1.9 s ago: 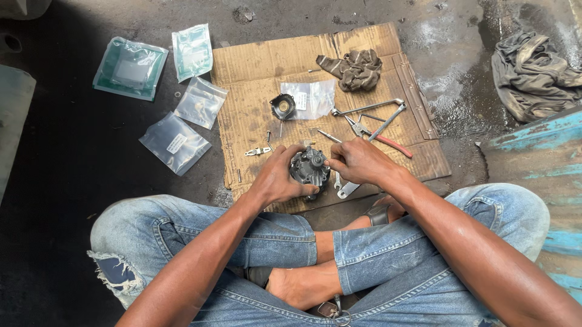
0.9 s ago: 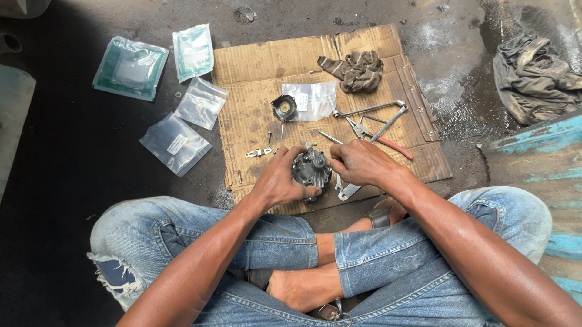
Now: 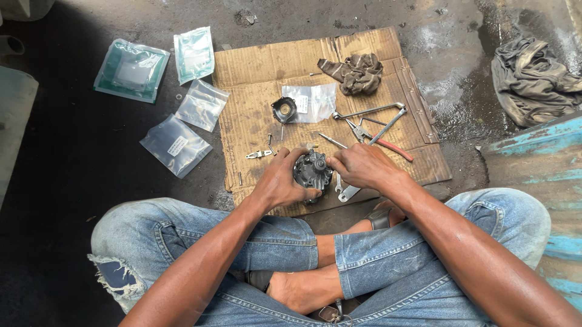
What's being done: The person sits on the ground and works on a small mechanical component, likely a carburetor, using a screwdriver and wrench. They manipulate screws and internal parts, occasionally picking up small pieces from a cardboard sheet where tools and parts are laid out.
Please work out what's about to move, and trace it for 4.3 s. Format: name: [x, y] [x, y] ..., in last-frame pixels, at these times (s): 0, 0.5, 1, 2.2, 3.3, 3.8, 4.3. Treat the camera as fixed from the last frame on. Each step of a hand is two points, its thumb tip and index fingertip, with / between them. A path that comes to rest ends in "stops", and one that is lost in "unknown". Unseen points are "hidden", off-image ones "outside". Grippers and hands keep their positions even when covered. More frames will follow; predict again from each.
left hand: [315, 196]/[304, 150] [315, 196]/[304, 150] [312, 196]/[304, 151] [309, 179]/[292, 144] stops
right hand: [328, 161]/[342, 168] [332, 156]/[345, 168] [328, 165]/[345, 173] [314, 147]/[320, 149] [314, 147]/[329, 147] [320, 151]/[323, 148] [319, 149]/[327, 151]

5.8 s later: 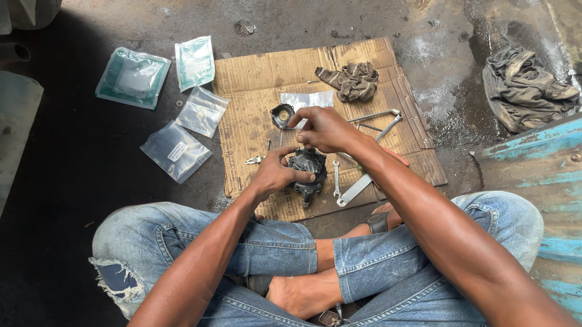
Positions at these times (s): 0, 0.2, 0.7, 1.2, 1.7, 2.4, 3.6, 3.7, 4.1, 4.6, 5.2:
left hand: [309, 182]/[294, 151] [312, 181]/[305, 160] [314, 180]/[299, 159] [315, 181]/[299, 157] [314, 183]/[300, 157] [297, 164]/[297, 159] [292, 162]/[295, 159] [291, 163]/[295, 159] [292, 166]/[293, 158] [293, 163]/[292, 157] [285, 157]/[292, 155]
right hand: [299, 139]/[291, 128] [286, 151]/[276, 132] [294, 149]/[271, 127] [299, 148]/[274, 129] [300, 150]/[274, 133] [304, 153]/[278, 139] [294, 158]/[300, 152] [295, 156]/[302, 149] [290, 163]/[294, 151] [290, 156]/[298, 149] [303, 164]/[303, 152]

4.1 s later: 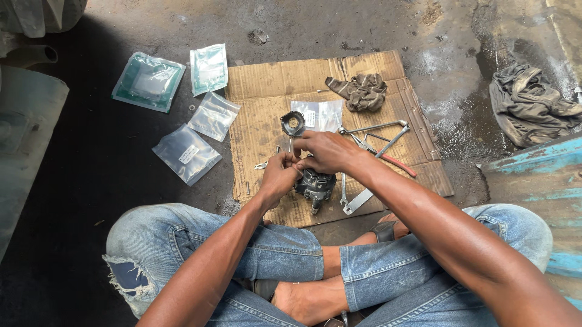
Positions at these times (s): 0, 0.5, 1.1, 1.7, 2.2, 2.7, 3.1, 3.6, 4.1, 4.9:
dark metal carburetor body: [316, 183] [315, 184] [315, 181] [326, 177] [321, 178] [317, 179] [316, 178] [315, 178] [317, 178] [308, 185]
left hand: [298, 173]/[299, 165] [299, 170]/[299, 163] [292, 164]/[299, 162] [280, 195]/[279, 188] [278, 172]/[281, 170] [279, 182]/[285, 171] [279, 171]/[286, 157] [277, 151]/[273, 150] [278, 184]/[278, 183] [302, 158]/[301, 161]
right hand: [297, 170]/[301, 157] [297, 162]/[306, 156] [310, 171]/[311, 160] [333, 187]/[325, 150] [329, 188]/[323, 156] [322, 188]/[316, 157] [320, 187]/[314, 157] [320, 186]/[314, 157] [321, 188]/[314, 158] [307, 174]/[307, 156]

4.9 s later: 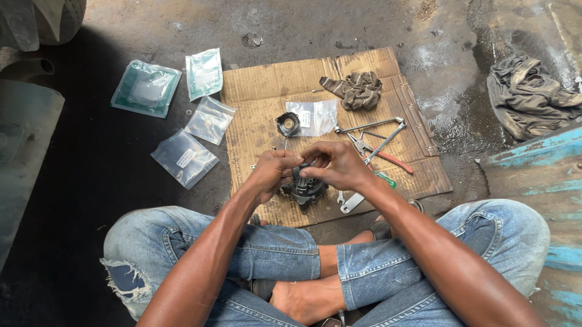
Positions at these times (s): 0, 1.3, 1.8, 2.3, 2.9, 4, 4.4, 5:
left hand: [300, 158]/[298, 161] [308, 169]/[310, 161] [308, 168]/[308, 161] [308, 168]/[309, 161] [309, 168]/[309, 159] [309, 168]/[310, 159] [310, 168]/[310, 160] [301, 159]/[298, 149]
right hand: [304, 174]/[304, 157] [311, 184]/[311, 178] [310, 184]/[313, 179] [316, 184]/[316, 180] [315, 186]/[317, 176] [315, 186]/[317, 179] [315, 185]/[319, 179] [322, 163]/[322, 157]

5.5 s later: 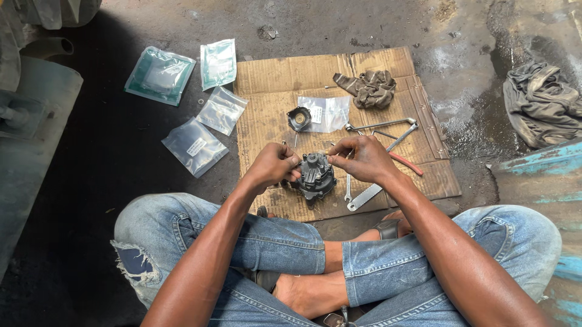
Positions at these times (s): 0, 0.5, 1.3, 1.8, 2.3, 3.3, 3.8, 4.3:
left hand: [296, 160]/[296, 164] [305, 170]/[300, 169] [299, 180]/[302, 159] [297, 172]/[300, 160] [300, 173]/[304, 161] [301, 175]/[300, 161] [318, 184]/[313, 160] [309, 185]/[309, 159]

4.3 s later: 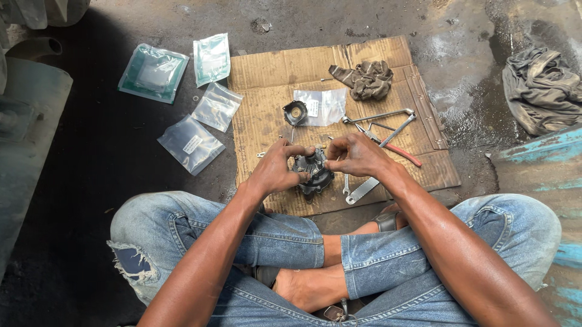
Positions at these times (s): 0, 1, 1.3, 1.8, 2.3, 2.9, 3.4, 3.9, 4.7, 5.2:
left hand: [308, 180]/[307, 153] [289, 173]/[310, 152] [297, 175]/[309, 152] [295, 170]/[312, 152] [293, 170]/[310, 153] [272, 115]/[297, 130] [271, 107]/[306, 123] [329, 184]/[287, 146] [309, 193]/[304, 139] [317, 197]/[324, 152]
right hand: [330, 166]/[332, 159] [329, 168]/[328, 160] [328, 167]/[328, 160] [328, 166]/[325, 159] [328, 168]/[328, 161] [303, 165]/[302, 145] [301, 160]/[303, 154] [345, 121]/[340, 116] [332, 153]/[334, 148] [327, 159]/[329, 151]

